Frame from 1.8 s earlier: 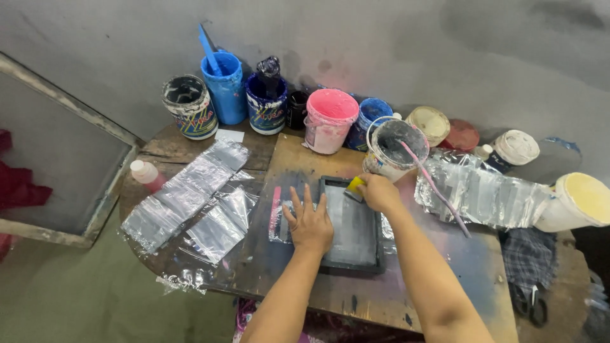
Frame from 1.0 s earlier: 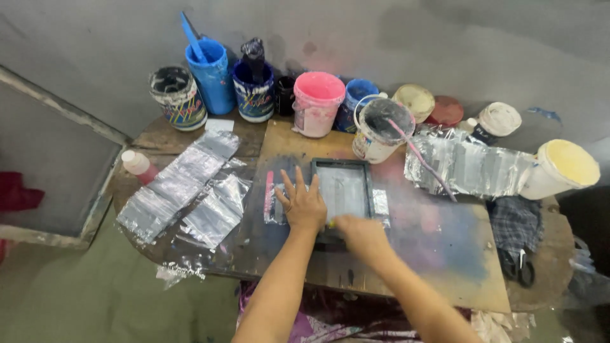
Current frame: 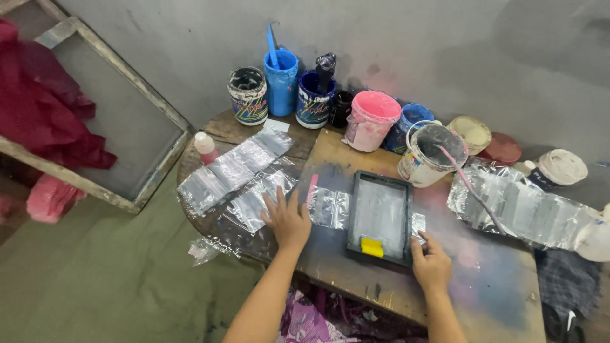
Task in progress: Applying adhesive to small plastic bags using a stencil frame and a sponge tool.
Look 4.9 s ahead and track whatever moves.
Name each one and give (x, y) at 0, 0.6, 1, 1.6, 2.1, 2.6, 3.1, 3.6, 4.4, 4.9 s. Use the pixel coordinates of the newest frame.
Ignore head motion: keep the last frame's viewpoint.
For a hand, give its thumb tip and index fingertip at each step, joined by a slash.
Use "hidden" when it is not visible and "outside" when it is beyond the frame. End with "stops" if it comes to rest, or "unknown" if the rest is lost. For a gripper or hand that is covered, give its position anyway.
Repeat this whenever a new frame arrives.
small black stencil frame: (380, 220) (379, 218) (380, 220) (381, 220) (382, 218) (383, 217) (384, 216) (404, 225) (412, 227) (420, 229)
left hand: (303, 206)/(298, 190) (307, 197)/(309, 192) (307, 197)/(308, 193) (306, 197)/(304, 190) (305, 197)/(302, 188) (306, 197)/(302, 188) (306, 196)/(302, 187) (300, 197)/(302, 187) (303, 199)/(300, 187) (360, 238)/(362, 224)
right hand: (415, 240)/(418, 233) (401, 237)/(411, 233) (404, 239)/(412, 232) (407, 238)/(412, 233) (408, 237)/(413, 232) (410, 237)/(414, 233) (409, 237)/(414, 233) (431, 249)/(435, 243) (439, 252)/(443, 247) (449, 254)/(453, 246)

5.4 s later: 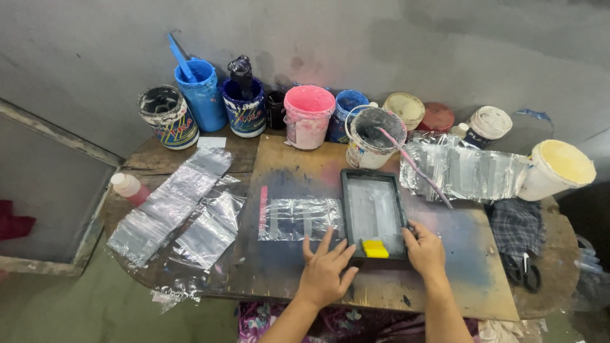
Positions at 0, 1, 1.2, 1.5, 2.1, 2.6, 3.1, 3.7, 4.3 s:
small black stencil frame: (375, 213) (372, 219) (376, 218) (402, 223) (375, 215) stops
left hand: (357, 269)/(355, 246) (351, 267)/(354, 258) (355, 272)/(358, 256) (360, 283)/(369, 260) (359, 271)/(349, 244) (352, 262)/(350, 245) (357, 269)/(351, 246) (357, 269)/(350, 244) (358, 268)/(348, 238)
right hand: (406, 230)/(407, 222) (403, 233)/(403, 223) (408, 235)/(407, 224) (432, 242)/(432, 233) (407, 231)/(408, 222) stops

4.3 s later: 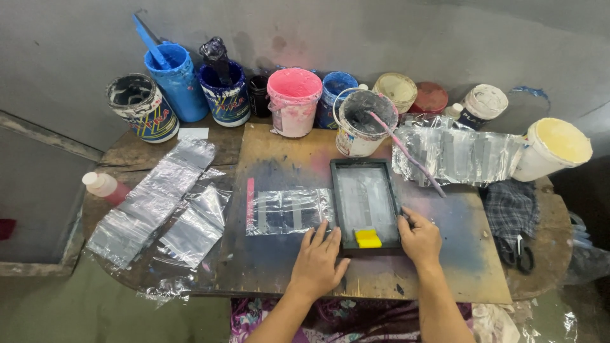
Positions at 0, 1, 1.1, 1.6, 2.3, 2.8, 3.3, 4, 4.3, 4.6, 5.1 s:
yellow sponge squeegee: (367, 238) (367, 238) (367, 238) (367, 238) (367, 238) (367, 238) (367, 238) (374, 240) (369, 216) (372, 207) (364, 182)
left hand: (349, 259)/(339, 229) (331, 250)/(327, 229) (330, 249)/(326, 230) (341, 254)/(332, 234) (349, 254)/(349, 242) (349, 252)/(349, 241) (346, 240)/(345, 221) (341, 241)/(337, 186) (337, 219)/(339, 191) (333, 216)/(340, 192) (331, 221)/(340, 185)
right hand: (402, 218)/(401, 208) (399, 220)/(400, 204) (401, 220)/(401, 205) (397, 219)/(398, 206) (402, 220)/(397, 208) (404, 227)/(394, 208) (403, 227)/(397, 213) (366, 253)/(359, 245) (367, 225)/(361, 223) (374, 217)/(368, 213) (371, 193)/(367, 191)

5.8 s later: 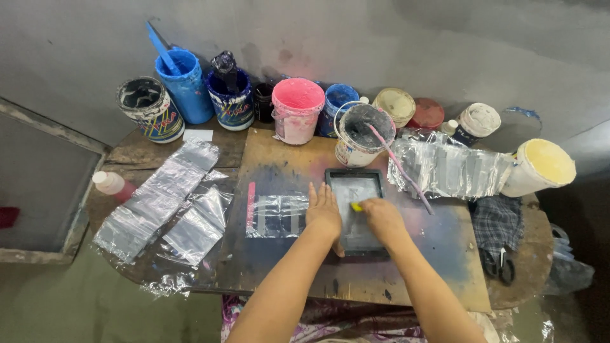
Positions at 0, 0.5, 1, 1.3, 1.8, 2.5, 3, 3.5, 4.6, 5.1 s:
yellow sponge squeegee: (357, 207) (359, 193) (360, 206) (356, 203) (361, 237) (358, 227) (356, 215) (350, 187) (359, 224) (352, 200)
left hand: (322, 235)/(335, 194) (329, 247)/(335, 195) (323, 242)/(335, 194) (322, 235)/(335, 194) (319, 240)/(334, 195) (325, 235)/(335, 194) (323, 233)/(335, 194) (320, 236)/(335, 194) (325, 245)/(335, 194) (323, 245)/(335, 194)
right hand: (367, 208)/(360, 207) (364, 194)/(362, 193) (370, 208)/(367, 211) (364, 205)/(357, 205) (371, 237)/(365, 238) (368, 229)/(363, 231) (367, 215)/(360, 218) (357, 189)/(353, 189) (369, 226)/(361, 225) (360, 200)/(357, 202)

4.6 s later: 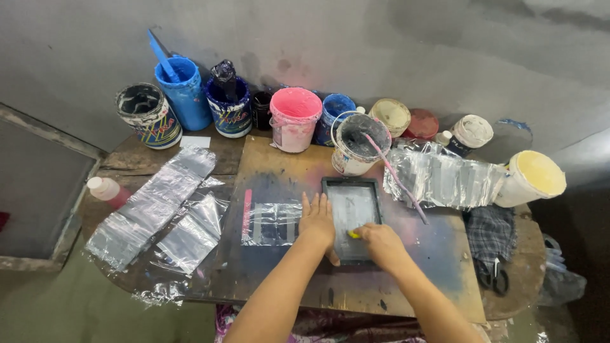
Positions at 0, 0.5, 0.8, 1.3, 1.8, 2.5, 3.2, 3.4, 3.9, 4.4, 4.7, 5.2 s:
yellow sponge squeegee: (355, 233) (348, 209) (355, 238) (362, 214) (361, 217) (355, 232) (341, 228) (344, 240) (339, 206) (343, 194) (341, 210) (354, 196)
left hand: (321, 254)/(331, 203) (319, 254)/(331, 203) (320, 256)/(330, 203) (325, 259)/(329, 203) (323, 264)/(329, 204) (325, 265)/(329, 203) (323, 255)/(329, 202) (324, 259)/(329, 203) (325, 257)/(329, 202) (329, 262)/(329, 203) (328, 264)/(328, 203) (338, 267)/(328, 204)
right hand: (365, 235)/(356, 235) (355, 209)/(352, 211) (363, 238)/(358, 239) (372, 221)/(365, 217) (370, 221)/(367, 222) (365, 235)/(362, 234) (347, 227)/(344, 229) (351, 240)/(347, 242) (345, 206)/(341, 207) (347, 195)/(345, 195) (347, 209)/(344, 212) (359, 199)/(358, 200)

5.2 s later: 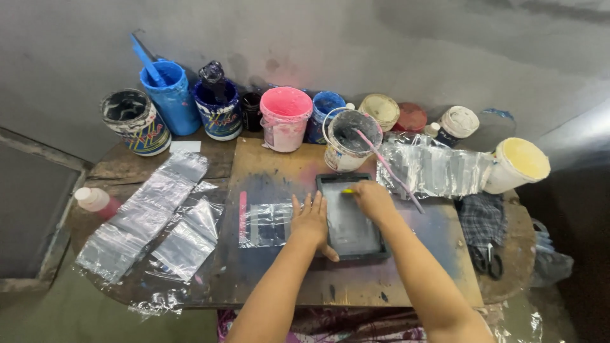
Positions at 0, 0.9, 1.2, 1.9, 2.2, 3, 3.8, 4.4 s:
yellow sponge squeegee: (349, 191) (349, 228) (351, 214) (347, 233) (351, 189) (344, 187) (350, 234) (343, 204)
right hand: (354, 194)/(353, 195) (357, 227)/(353, 230) (360, 220)/(357, 221) (357, 231)/(353, 237) (361, 189)/(358, 194) (352, 188)/(348, 189) (361, 234)/(356, 238) (351, 204)/(349, 208)

